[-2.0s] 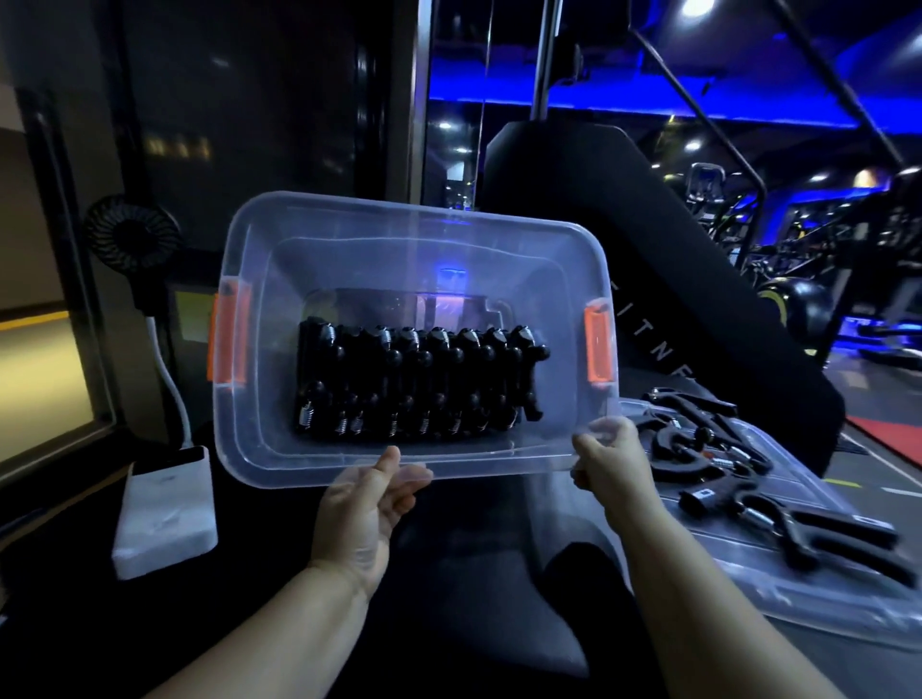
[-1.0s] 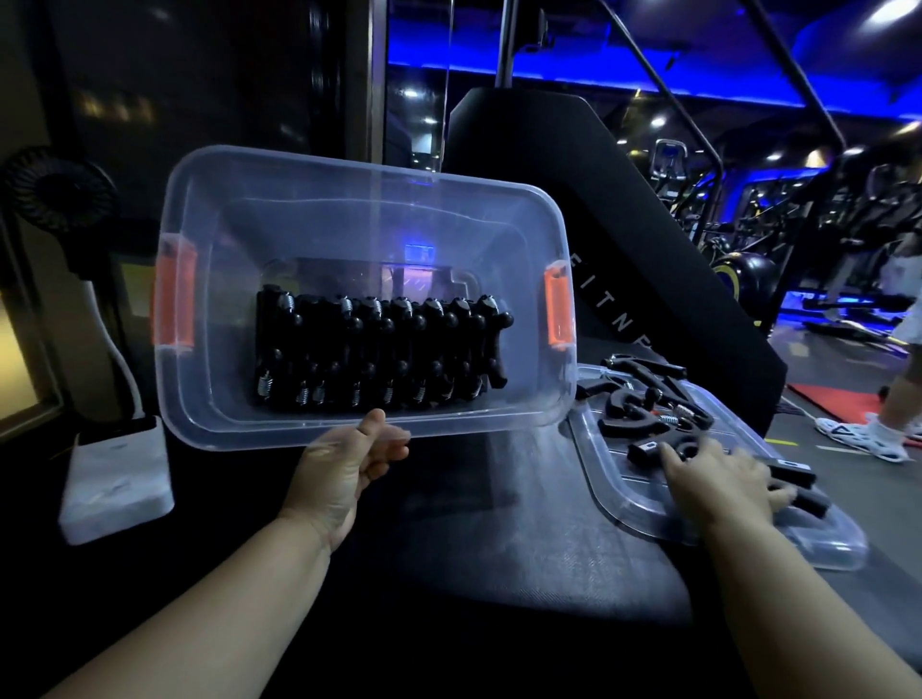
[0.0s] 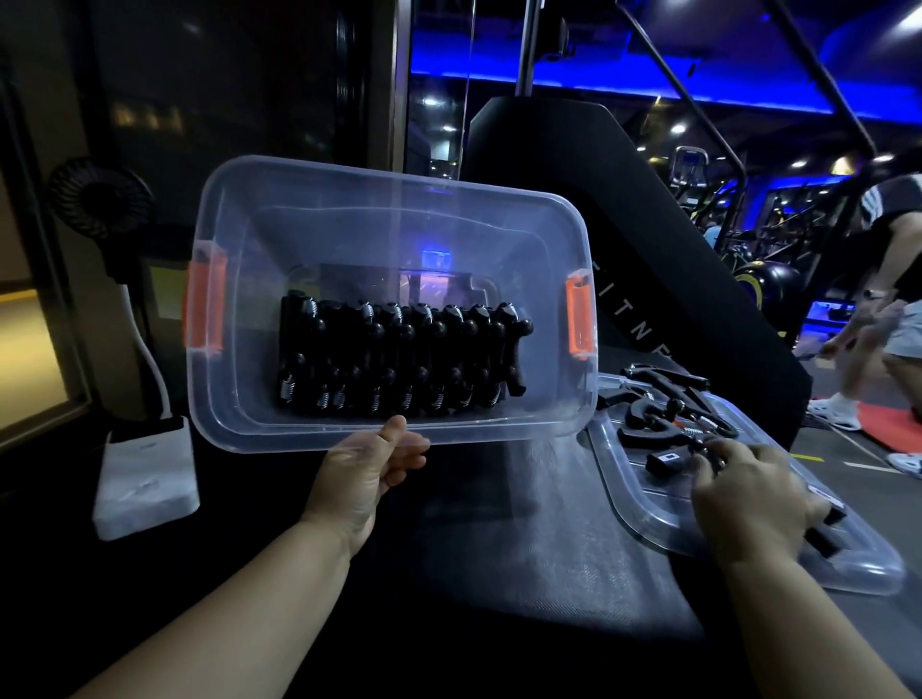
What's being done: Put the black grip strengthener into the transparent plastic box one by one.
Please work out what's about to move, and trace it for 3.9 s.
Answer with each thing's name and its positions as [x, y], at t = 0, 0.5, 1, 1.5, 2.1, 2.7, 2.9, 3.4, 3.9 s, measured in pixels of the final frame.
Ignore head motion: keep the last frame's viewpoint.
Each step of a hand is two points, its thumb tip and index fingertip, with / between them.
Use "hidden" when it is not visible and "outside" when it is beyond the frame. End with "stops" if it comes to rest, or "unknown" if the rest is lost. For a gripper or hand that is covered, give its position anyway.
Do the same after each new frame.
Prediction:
black grip strengthener: [778, 502] [653, 430] [660, 430] [593, 453] [575, 423] [459, 273] [446, 280] [439, 298] [454, 299]
right hand: [705, 460]/[716, 452] [662, 435]/[667, 415] [705, 411]/[696, 404] [610, 395]/[606, 388] [579, 426]/[583, 394] [466, 281]/[455, 258] [458, 285]/[441, 270] [421, 298]/[429, 295] [453, 301]/[462, 272]

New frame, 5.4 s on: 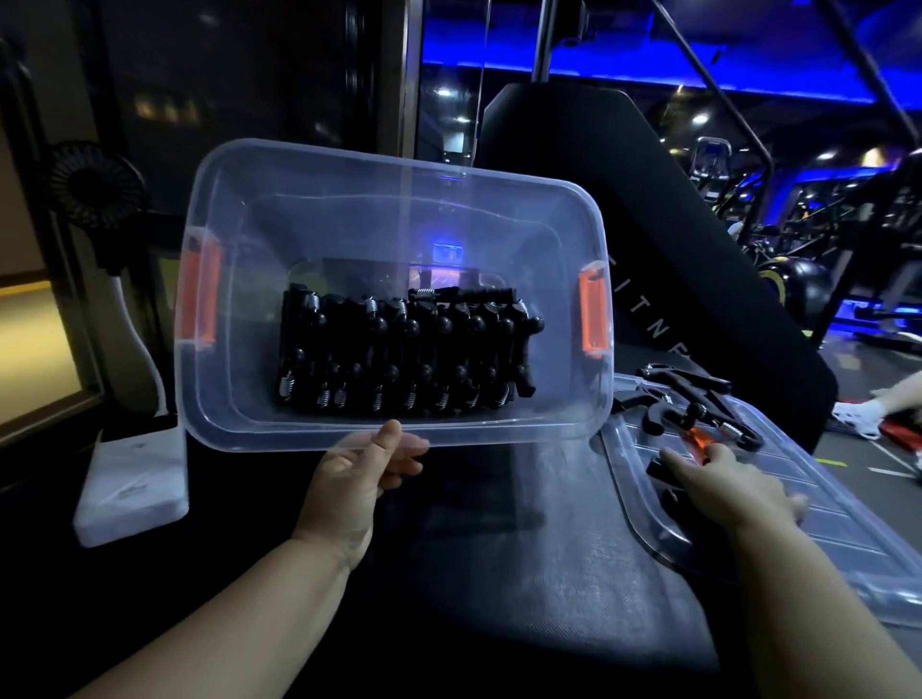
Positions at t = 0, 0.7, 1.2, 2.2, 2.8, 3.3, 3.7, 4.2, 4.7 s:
transparent plastic box with orange latches: [399, 298] [398, 303] [402, 305] [396, 300] [393, 301] [389, 301] [380, 295] [391, 297] [387, 304]
black grip strengthener: [684, 476] [707, 503] [684, 450] [572, 527] [399, 267] [336, 269] [331, 283] [340, 285] [340, 285]
right hand: [667, 445]/[708, 448] [686, 430]/[728, 424] [726, 396]/[732, 430] [589, 528]/[539, 498] [424, 295]/[402, 238] [355, 273]/[331, 254] [334, 273]/[338, 271] [395, 275]/[407, 234] [583, 374]/[589, 364]

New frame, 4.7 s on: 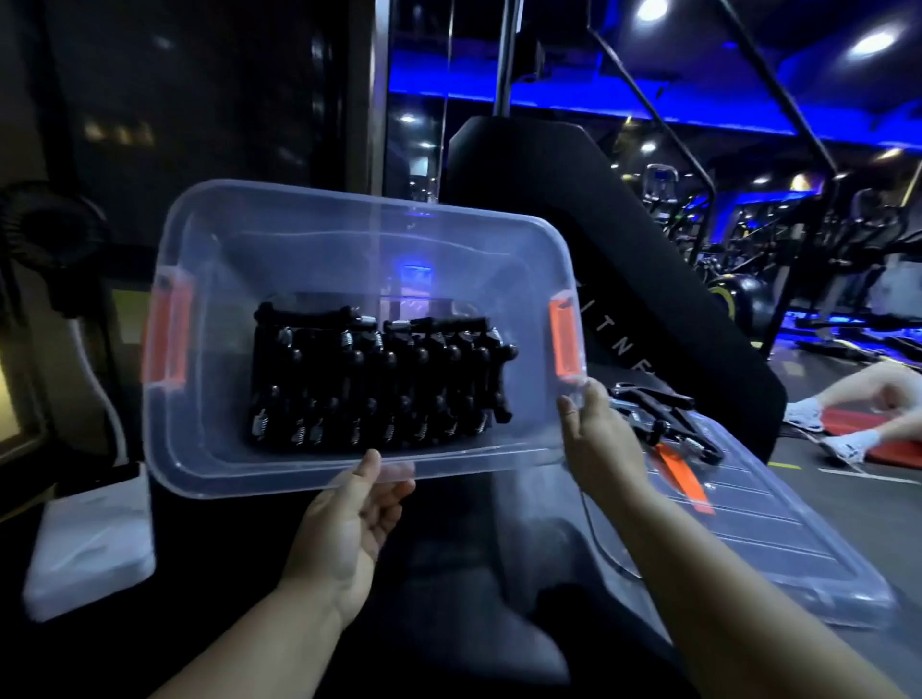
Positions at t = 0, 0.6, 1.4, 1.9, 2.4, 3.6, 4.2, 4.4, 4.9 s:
transparent plastic lid: [728, 516] [728, 516] [754, 547] [767, 563] stops
black grip strengthener: [634, 418] [634, 418] [634, 418] [634, 418] [623, 456] [642, 506] [613, 521] [597, 537] [582, 549]
left hand: [384, 455]/[412, 469] [431, 456]/[456, 469] [432, 462]/[455, 475] stops
right hand: [563, 400]/[568, 389] [602, 459]/[600, 455] [615, 524]/[621, 495] [613, 503]/[640, 475] [621, 474]/[614, 471] [610, 500]/[657, 472] [613, 508]/[642, 518] [596, 535]/[614, 528] [613, 563]/[601, 514]

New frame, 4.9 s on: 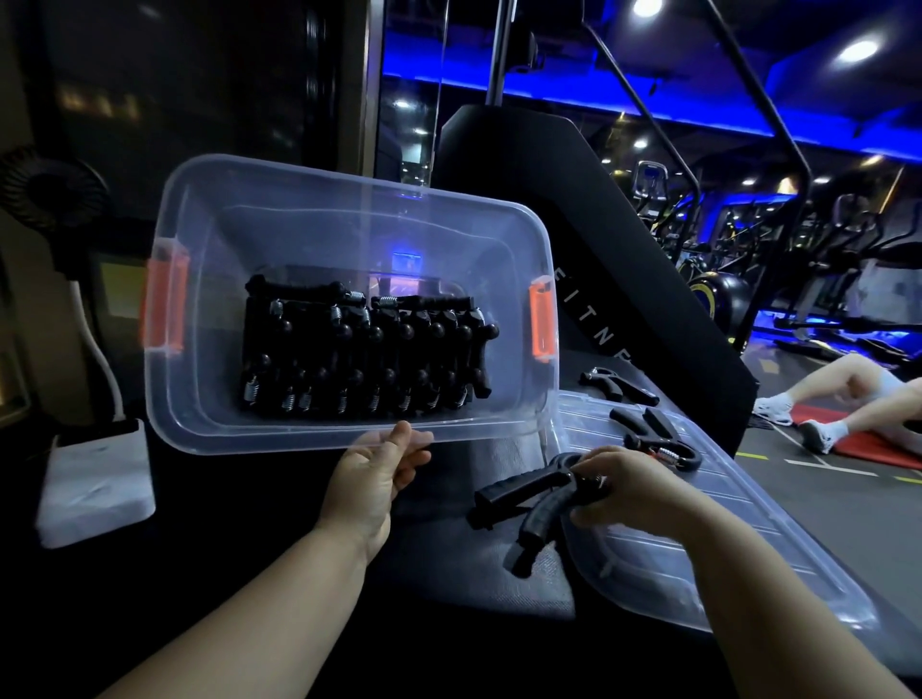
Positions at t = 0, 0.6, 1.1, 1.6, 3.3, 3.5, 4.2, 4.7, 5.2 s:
black grip strengthener: [540, 502] [524, 500] [526, 501] [527, 491] [299, 274] stops
black grip strengthener: [660, 440] [660, 440] [660, 440] [660, 440] [660, 440] [660, 440] [660, 440] [660, 440] [640, 441]
left hand: [406, 423]/[425, 436] [406, 423]/[425, 437] [399, 420]/[424, 436] [380, 418]/[399, 431] unknown
right hand: [569, 517]/[561, 476] [551, 500]/[553, 462] [540, 518]/[530, 447] [563, 499]/[533, 446] [301, 256]/[345, 277] [318, 251]/[357, 266] [489, 347]/[502, 354] [625, 450]/[650, 438] [590, 445]/[637, 456]

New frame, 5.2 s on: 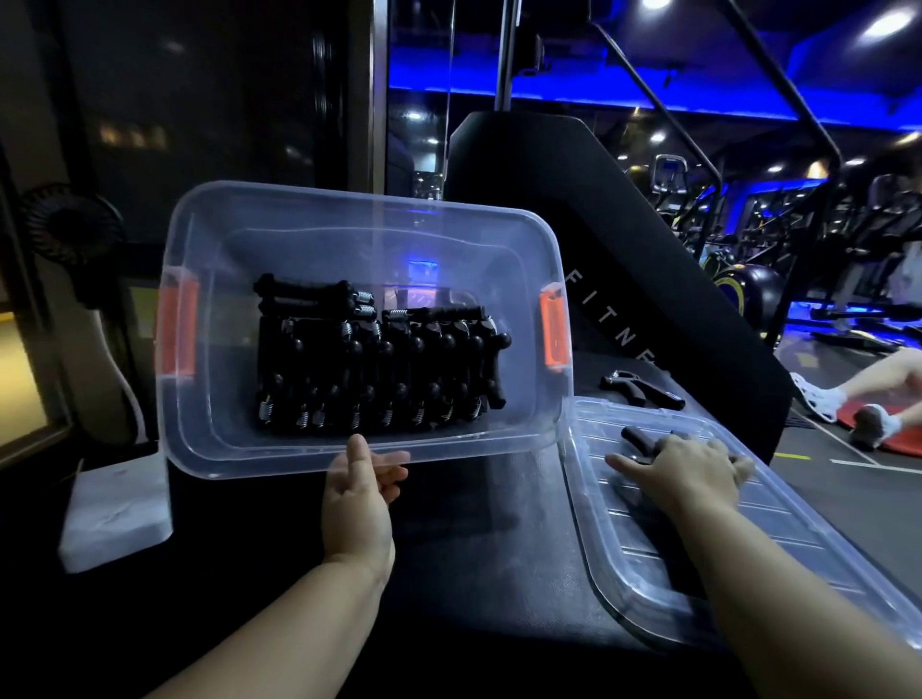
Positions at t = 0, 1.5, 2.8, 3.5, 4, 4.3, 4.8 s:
black grip strengthener: [663, 450] [631, 459] [451, 301] [416, 293] [417, 299] [428, 300] [428, 300]
right hand: [610, 455]/[661, 464] [620, 461]/[640, 434] [452, 300]/[451, 282] [409, 302]/[406, 282] [407, 302]/[407, 282] [464, 291]/[467, 265] [546, 308]/[561, 317]

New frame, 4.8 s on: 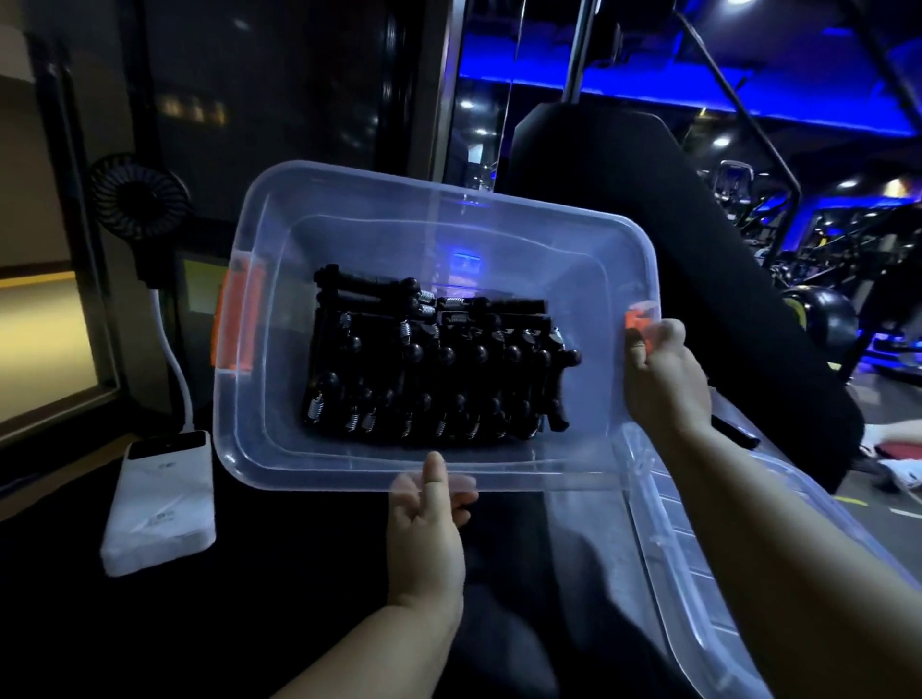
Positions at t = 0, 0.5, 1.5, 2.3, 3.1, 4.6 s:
transparent plastic box with orange latches: [436, 330] [425, 333] [456, 330] [482, 337] [491, 336] [423, 349]
black grip strengthener: [728, 428] [728, 428] [728, 428] [721, 417] [710, 411] [762, 528]
left hand: [427, 454]/[453, 466] [620, 465]/[612, 471] [624, 446]/[616, 462] [630, 450]/[615, 461] [635, 449]/[614, 468] [622, 461]/[617, 477]
right hand: [639, 331]/[652, 342] [634, 332]/[647, 343] [694, 427]/[699, 431] [693, 425]/[705, 425] [710, 413]/[727, 429] [768, 566]/[797, 589]

